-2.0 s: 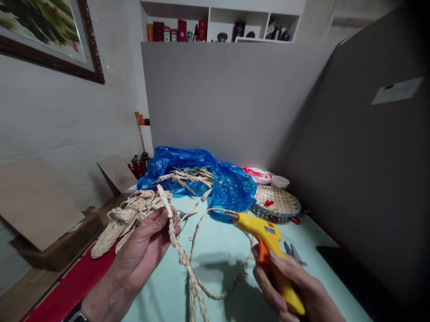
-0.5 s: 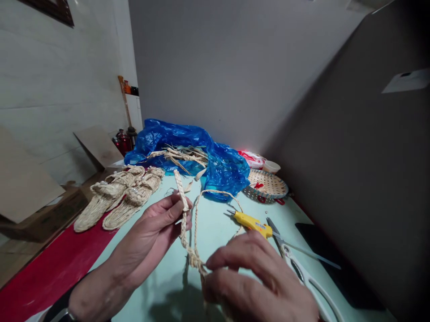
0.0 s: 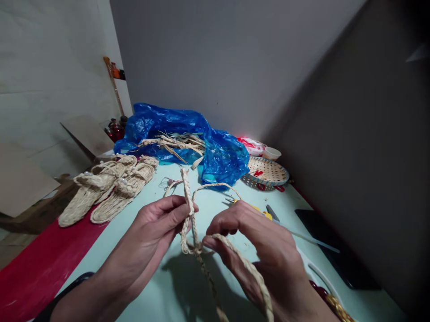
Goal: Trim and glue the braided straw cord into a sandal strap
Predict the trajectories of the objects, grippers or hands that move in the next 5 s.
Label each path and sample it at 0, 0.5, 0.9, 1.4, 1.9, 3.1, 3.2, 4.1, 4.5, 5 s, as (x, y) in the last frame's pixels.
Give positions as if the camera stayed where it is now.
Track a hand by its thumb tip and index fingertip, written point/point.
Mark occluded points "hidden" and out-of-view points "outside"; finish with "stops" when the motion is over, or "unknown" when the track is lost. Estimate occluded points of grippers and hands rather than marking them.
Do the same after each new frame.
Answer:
braided straw cord: (193, 248) (198, 235) (199, 234) (203, 229) (213, 220) (213, 225) (214, 225) (223, 214) (222, 223) (221, 227)
left hand: (195, 206)/(196, 203) (206, 219)/(205, 212) (205, 222)/(200, 215) (200, 216)/(201, 213) (214, 228)/(208, 224) (198, 235)/(201, 232) (197, 234)/(202, 234) (205, 232)/(205, 225) (193, 235)/(203, 237) (200, 235)/(209, 234)
right hand: (210, 245)/(213, 245) (206, 236)/(205, 230) (207, 234)/(209, 227) (210, 231)/(215, 228) (219, 221)/(230, 219) (215, 233)/(235, 216) (213, 231)/(233, 216) (230, 212)/(248, 206) (225, 227)/(245, 215) (217, 242)/(232, 215)

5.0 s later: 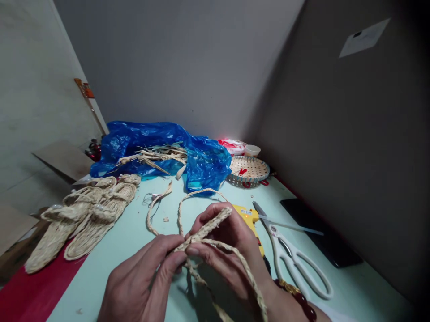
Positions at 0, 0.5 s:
braided straw cord: (195, 239) (182, 236)
left hand: (177, 252)/(186, 249) (172, 245)/(175, 242)
right hand: (186, 258)/(204, 225) (196, 250)/(201, 245)

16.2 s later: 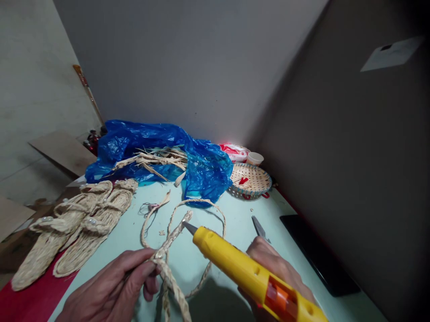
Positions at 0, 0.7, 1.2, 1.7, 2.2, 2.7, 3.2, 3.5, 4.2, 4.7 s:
yellow hot glue gun: hidden (252, 222) (248, 226) (244, 231) (240, 227) stops
braided straw cord: hidden hidden (152, 238) (154, 244) (156, 249) (170, 256) (181, 258) (185, 257) (186, 257) (180, 267)

